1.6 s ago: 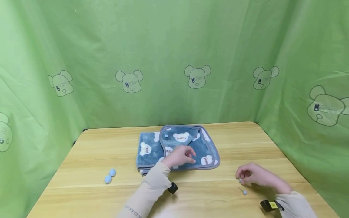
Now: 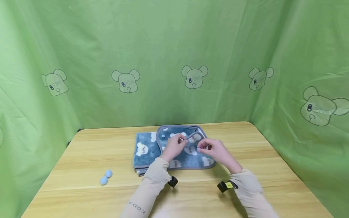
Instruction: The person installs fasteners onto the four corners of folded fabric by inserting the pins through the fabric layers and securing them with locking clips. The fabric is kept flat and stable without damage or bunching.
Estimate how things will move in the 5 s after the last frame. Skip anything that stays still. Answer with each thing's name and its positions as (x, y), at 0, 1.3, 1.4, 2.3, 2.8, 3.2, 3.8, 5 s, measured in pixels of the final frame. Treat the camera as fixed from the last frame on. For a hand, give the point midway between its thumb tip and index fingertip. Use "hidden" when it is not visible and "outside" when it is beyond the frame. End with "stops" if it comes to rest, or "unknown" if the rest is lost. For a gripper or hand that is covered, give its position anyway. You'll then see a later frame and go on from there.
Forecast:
round-headed fastener pin: (198, 149) (190, 145) (190, 144) hidden hidden hidden hidden hidden
left hand: (195, 140) (196, 139) (196, 140) (199, 143) (199, 144) (197, 144) (148, 155) (122, 173)
right hand: (206, 149) (198, 143) (198, 143) (202, 137) (200, 141) stops

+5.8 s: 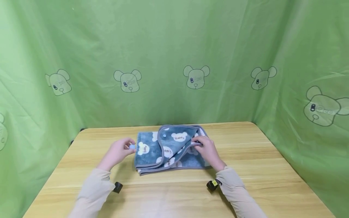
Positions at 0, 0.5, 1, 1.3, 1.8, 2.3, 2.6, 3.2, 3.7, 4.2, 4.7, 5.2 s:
light blue round locking clip: (133, 147) (161, 136) (179, 134) (184, 136) (186, 137) (187, 137) (187, 137) (189, 139) stops
left hand: (144, 147) (172, 134) (189, 133) (193, 133) (196, 134) stops

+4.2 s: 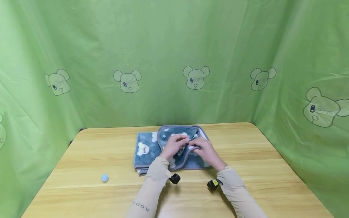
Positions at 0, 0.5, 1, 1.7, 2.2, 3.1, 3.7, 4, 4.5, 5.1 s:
left hand: (197, 138) (197, 138) (197, 137) (199, 152) (196, 142) (171, 137) (191, 143) (202, 158) (206, 168) (207, 166)
right hand: (198, 146) (198, 146) (201, 144) (202, 148) (200, 143) (246, 155) (246, 179) (247, 189) (247, 191) (245, 189)

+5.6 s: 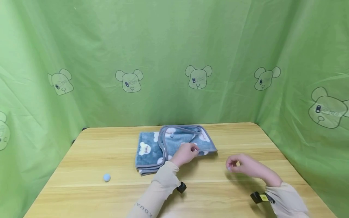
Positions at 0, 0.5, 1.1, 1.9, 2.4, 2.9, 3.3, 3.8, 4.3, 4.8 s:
round-headed fastener pin: (229, 168) (209, 146) (196, 143) (195, 142) hidden hidden hidden hidden hidden hidden
left hand: (207, 151) (202, 140) (198, 134) (200, 136) (199, 135) (199, 135) (198, 135) (195, 136) (160, 149) (126, 174)
right hand: (236, 168) (216, 146) (204, 141) (203, 140) (203, 132) (201, 131) (201, 133) stops

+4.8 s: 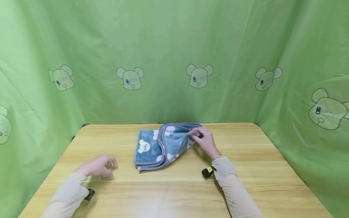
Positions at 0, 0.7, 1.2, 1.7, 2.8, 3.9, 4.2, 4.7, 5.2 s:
light blue round locking clip: hidden (110, 166) (125, 139) (156, 125) (185, 127) (188, 129) stops
left hand: (125, 171) (122, 169) (138, 139) (167, 124) (195, 124) (197, 127) (198, 129) (192, 125) (165, 123)

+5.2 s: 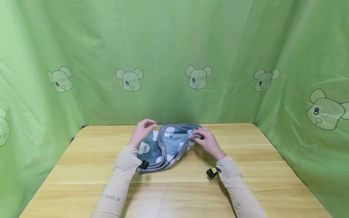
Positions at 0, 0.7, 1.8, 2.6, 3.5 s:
left hand: (165, 124) (149, 131) (150, 134) stops
right hand: (201, 136) (208, 148) (201, 136) (175, 127) (185, 126)

